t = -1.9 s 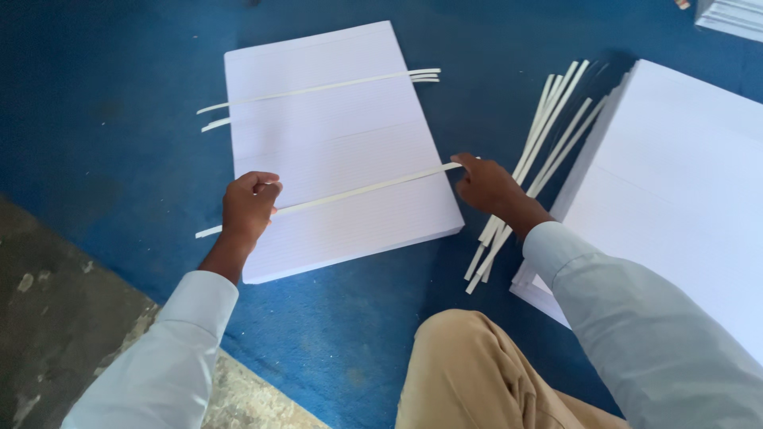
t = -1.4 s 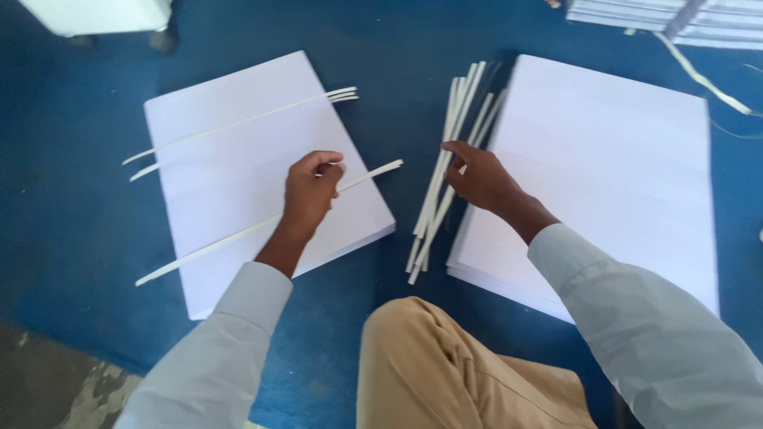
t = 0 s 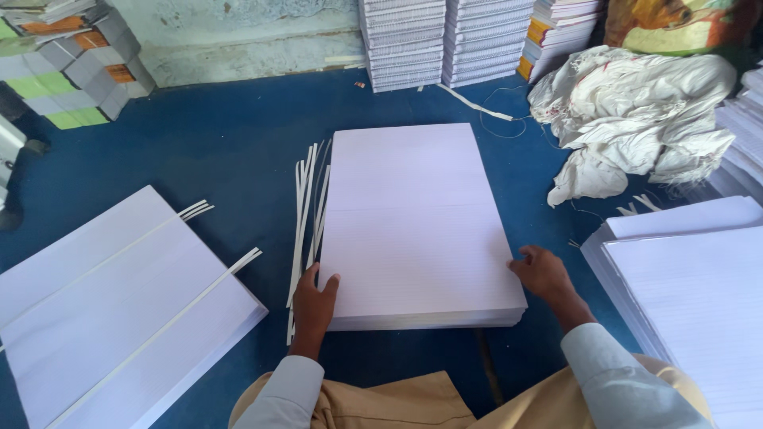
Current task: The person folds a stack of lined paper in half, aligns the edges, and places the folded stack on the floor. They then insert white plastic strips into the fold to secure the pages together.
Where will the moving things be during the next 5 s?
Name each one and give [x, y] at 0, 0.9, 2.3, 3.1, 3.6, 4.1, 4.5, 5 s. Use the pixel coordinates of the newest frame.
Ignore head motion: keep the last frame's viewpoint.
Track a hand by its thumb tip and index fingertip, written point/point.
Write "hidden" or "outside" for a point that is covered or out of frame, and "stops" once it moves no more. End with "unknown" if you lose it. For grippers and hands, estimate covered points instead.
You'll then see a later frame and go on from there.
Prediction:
left hand: [336, 276]/[316, 264] [350, 288]/[318, 272] [344, 280]/[322, 270] [495, 302]/[488, 274] [509, 289]/[501, 280] [504, 289]/[494, 287] [503, 292]/[497, 291] [507, 294]/[500, 291]
right hand: [510, 264]/[524, 253] [505, 268]/[515, 266] [506, 268]/[517, 268] [512, 250]/[517, 278] [531, 232]/[517, 270] [524, 248]/[534, 275] [529, 270]/[543, 297] [539, 270]/[547, 287]

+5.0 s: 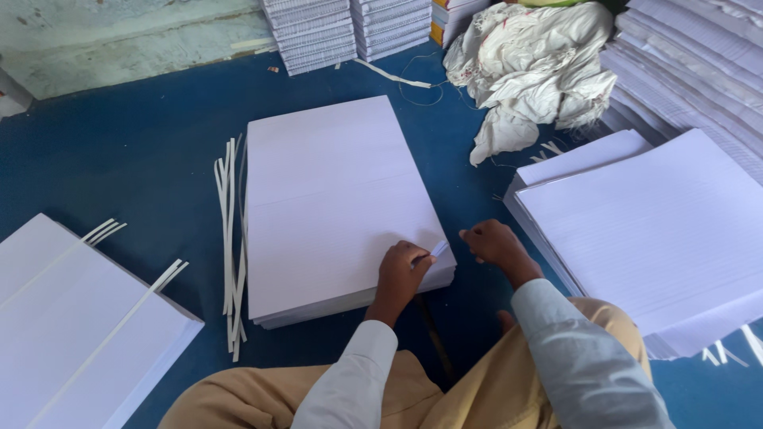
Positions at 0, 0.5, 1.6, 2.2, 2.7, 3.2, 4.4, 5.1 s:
left hand: [434, 259]/[428, 258] [436, 258]/[427, 256] [431, 278]/[424, 254] [435, 275]/[421, 255] [425, 253]/[417, 252] [425, 252]/[420, 254] [423, 250]/[422, 253] [415, 243]/[415, 248]
right hand: [461, 231]/[471, 245] [456, 234]/[461, 244] [441, 235]/[449, 258] [446, 204]/[442, 244] [441, 212]/[442, 239] [434, 224]/[430, 240] [438, 228]/[434, 239] [450, 243]/[452, 234]

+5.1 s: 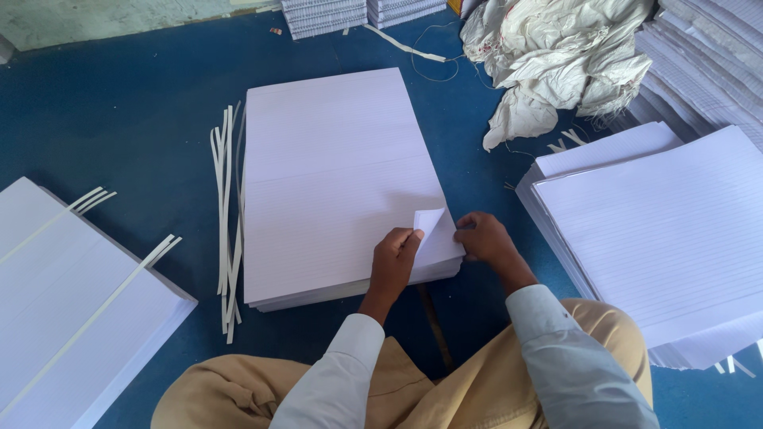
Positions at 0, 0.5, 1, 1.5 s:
left hand: [420, 234]/[420, 238] [432, 240]/[428, 246] [424, 233]/[424, 244] [407, 206]/[417, 211]
right hand: [456, 235]/[459, 226] [443, 234]/[442, 251] [446, 238]/[448, 264] [451, 244]/[461, 268]

